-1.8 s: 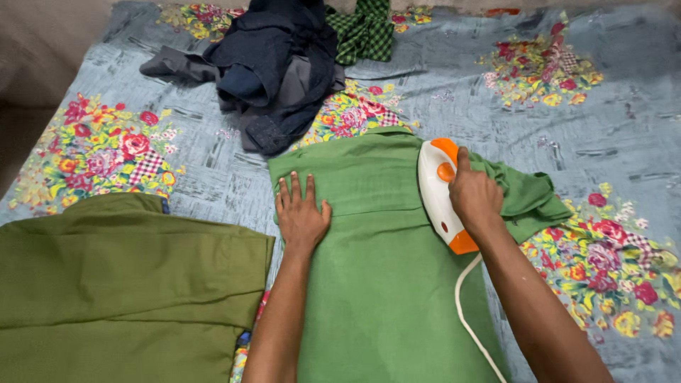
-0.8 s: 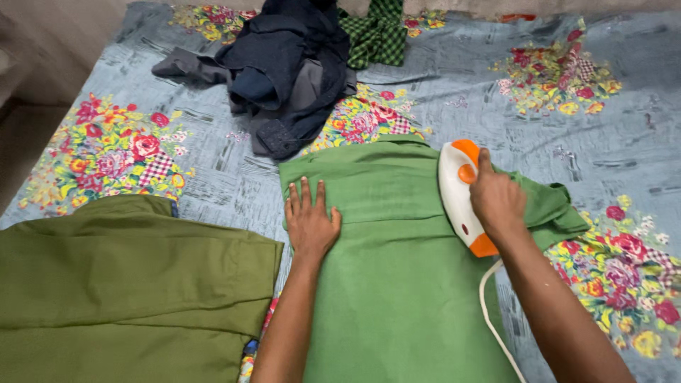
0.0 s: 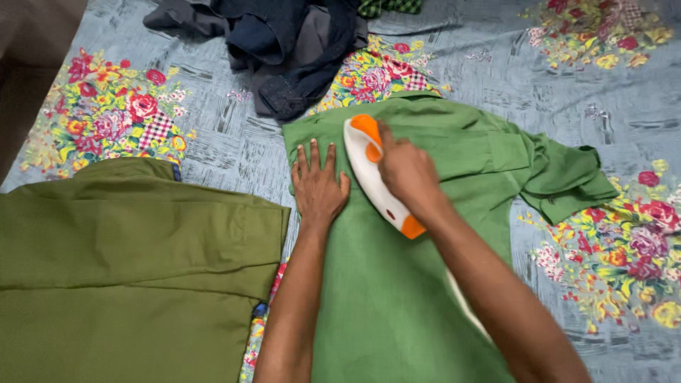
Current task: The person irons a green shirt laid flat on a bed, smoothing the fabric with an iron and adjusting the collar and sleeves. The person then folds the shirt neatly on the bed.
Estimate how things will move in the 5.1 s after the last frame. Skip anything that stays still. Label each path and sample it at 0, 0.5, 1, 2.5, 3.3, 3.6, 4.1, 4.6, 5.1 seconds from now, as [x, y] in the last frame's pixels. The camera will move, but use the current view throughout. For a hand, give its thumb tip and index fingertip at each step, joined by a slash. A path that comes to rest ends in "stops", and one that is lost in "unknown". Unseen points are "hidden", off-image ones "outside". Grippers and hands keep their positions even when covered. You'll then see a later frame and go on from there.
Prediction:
white and orange iron: [383, 178] [478, 177] [516, 180] [378, 171] [510, 177] [544, 226] [630, 245] outside outside
left hand: [342, 172]/[329, 142] [342, 170]/[330, 138] [342, 170]/[330, 140] [341, 171]/[328, 141] [348, 173]/[331, 142] [344, 175]/[331, 147] [654, 283]/[637, 260] outside outside
right hand: [389, 157]/[385, 119] [500, 159]/[502, 121] [526, 168]/[538, 134] [382, 151]/[374, 113] [534, 154]/[544, 116] [570, 202]/[583, 173] [652, 275]/outside outside [674, 355]/outside

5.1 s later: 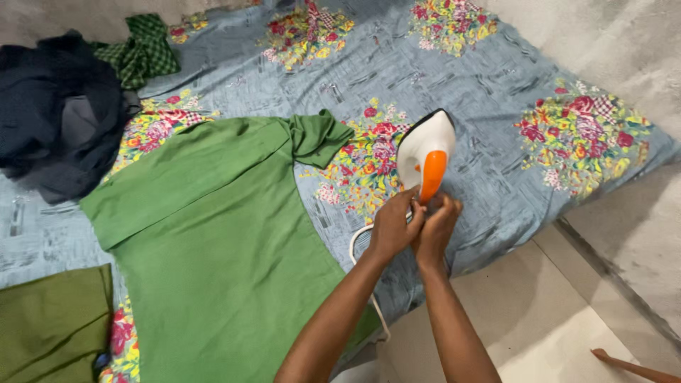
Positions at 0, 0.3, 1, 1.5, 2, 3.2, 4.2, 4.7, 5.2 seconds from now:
green shirt: [229, 255] [229, 255] [227, 222] [216, 216] [229, 237] [217, 225] [200, 189] [205, 175] [202, 166]
left hand: [421, 206]/[417, 183] [388, 203]/[389, 184] [324, 169]/[318, 143] [289, 80]/[258, 64] [165, 127]/[141, 103] [104, 199]/[102, 197] [282, 109]/[269, 111] [291, 108]/[286, 115] [262, 107]/[257, 105]
right hand: [418, 205]/[434, 195] [390, 205]/[390, 196] [352, 137]/[351, 132] [308, 93]/[312, 64] [289, 158]/[293, 125] [284, 155]/[280, 131] [291, 143]/[295, 138] [290, 141]/[294, 131] [302, 152]/[301, 137]

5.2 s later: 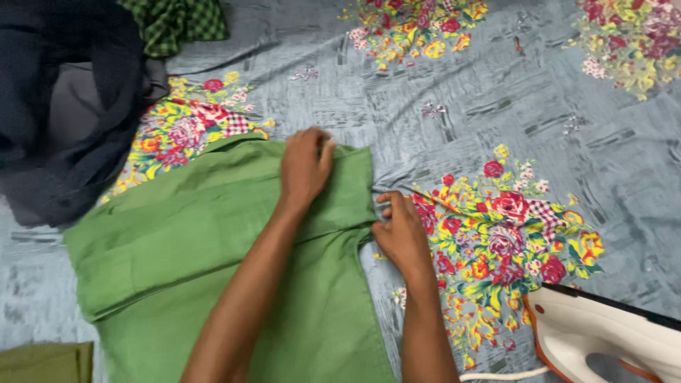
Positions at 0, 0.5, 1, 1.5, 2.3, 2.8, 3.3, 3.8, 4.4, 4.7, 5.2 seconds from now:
white and orange iron: [612, 343] [612, 343] [612, 343] [612, 343] [612, 343] [612, 343] [597, 314] [470, 261] [234, 278] [238, 257] [288, 224]
green shirt: [239, 298] [241, 326] [250, 364] stops
left hand: [332, 143]/[325, 138] [112, 266]/[71, 269] [117, 296]/[68, 299] [138, 348]/[95, 331] [237, 359]/[202, 324] [359, 348]/[339, 310] outside/[583, 336] [485, 323]/[475, 287] [201, 262]/[180, 232] [204, 265]/[183, 234] [200, 264]/[175, 231]
right hand: [378, 221]/[380, 199] [305, 231]/[307, 200] [356, 232]/[374, 214] [364, 273]/[373, 252] [402, 337]/[410, 314] [543, 350]/[602, 352] [564, 374]/[574, 358] [438, 307]/[477, 284] [216, 256]/[215, 203] [224, 236]/[222, 183] [270, 196]/[286, 158]

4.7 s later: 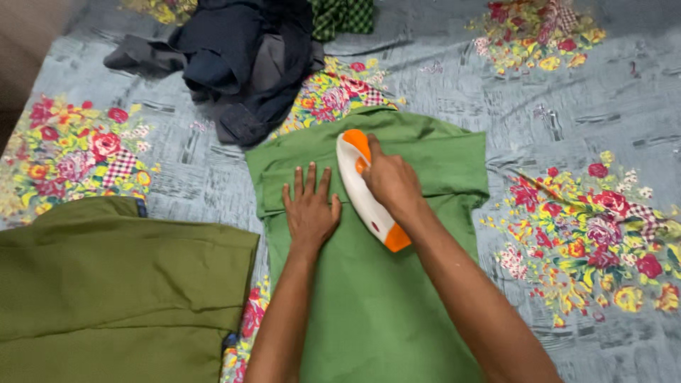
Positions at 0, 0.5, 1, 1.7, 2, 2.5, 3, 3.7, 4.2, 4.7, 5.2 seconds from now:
white and orange iron: [372, 189] [407, 176] [434, 183] [492, 187] [494, 191] [501, 259] [360, 209] [465, 198] [478, 206] [468, 296] [486, 367]
left hand: [335, 195]/[326, 167] [332, 193]/[320, 163] [330, 196]/[319, 165] [332, 192]/[322, 162] [332, 191]/[317, 164] [324, 200]/[309, 173] [320, 200]/[305, 172] [319, 203]/[304, 173] [320, 211]/[305, 180] [316, 264]/[303, 234] [306, 295]/[298, 266]
right hand: [366, 170]/[372, 130] [402, 149]/[420, 122] [434, 156]/[449, 128] [497, 167]/[517, 135] [490, 177]/[493, 143] [496, 245]/[491, 232] [355, 184]/[352, 146] [478, 171]/[483, 135] [480, 192]/[474, 160] [464, 275]/[458, 257] [482, 344]/[472, 322]

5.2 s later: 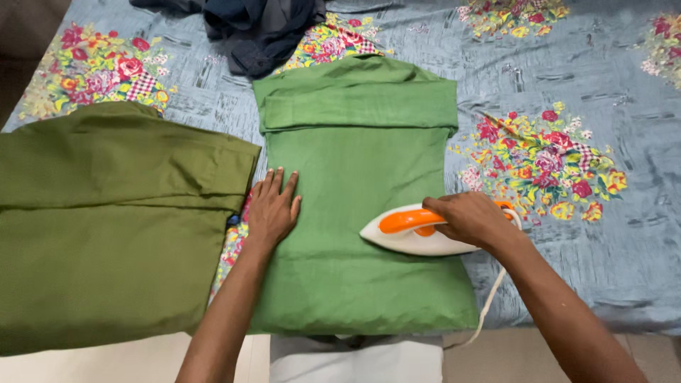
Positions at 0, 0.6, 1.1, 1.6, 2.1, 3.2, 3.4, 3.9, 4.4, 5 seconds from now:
white and orange iron: [434, 229] [422, 278] [391, 262] [393, 317] [570, 205] [551, 204] stops
green shirt: [360, 191] [360, 191] [360, 191] [360, 191] [360, 191] [360, 191] [360, 191] [355, 198] [361, 187] [317, 183]
left hand: [298, 198]/[294, 172] [306, 244]/[303, 217] [291, 258]/[296, 228] [284, 260]/[292, 230] [285, 260]/[292, 234] [416, 242]/[429, 219] [408, 232]/[417, 213] [277, 122]/[243, 110] [289, 104]/[280, 97] [274, 72]/[259, 37]
right hand: [436, 227]/[429, 210] [430, 279]/[416, 258] [391, 259]/[389, 241] [400, 323]/[391, 314] [583, 225]/[583, 220] [551, 243]/[569, 248] [450, 228]/[455, 219] [444, 121]/[460, 124] [437, 109]/[433, 98] [312, 100]/[302, 72]

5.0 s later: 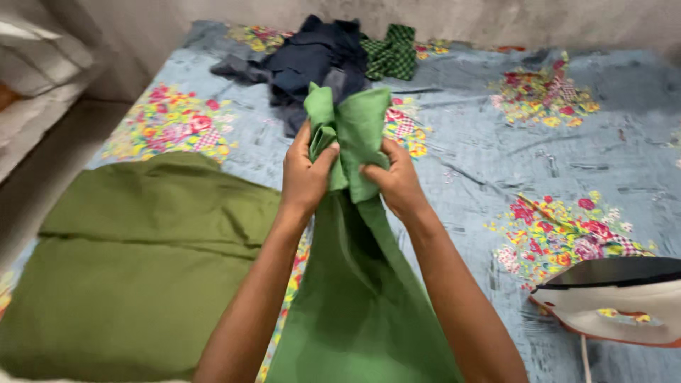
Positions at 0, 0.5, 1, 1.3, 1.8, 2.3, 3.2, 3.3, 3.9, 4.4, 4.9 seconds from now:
green shirt: [356, 245] [147, 339] outside outside [67, 298] [168, 272] [172, 284] [171, 285] [172, 280] [179, 278] [153, 280]
left hand: [334, 145]/[325, 115] outside outside outside outside [50, 212]/[30, 184] [37, 325]/[33, 331] [26, 330]/[28, 333] [21, 288]/[7, 293] [74, 228]/[50, 232] [40, 268]/[53, 296]
right hand: [364, 170]/[357, 145] [72, 270]/[39, 241] outside outside [160, 216]/[150, 183] [276, 248]/[269, 222] [194, 358]/[200, 347] [185, 373]/[191, 362] [275, 229]/[289, 208] [262, 224]/[275, 215] [259, 227]/[277, 245]

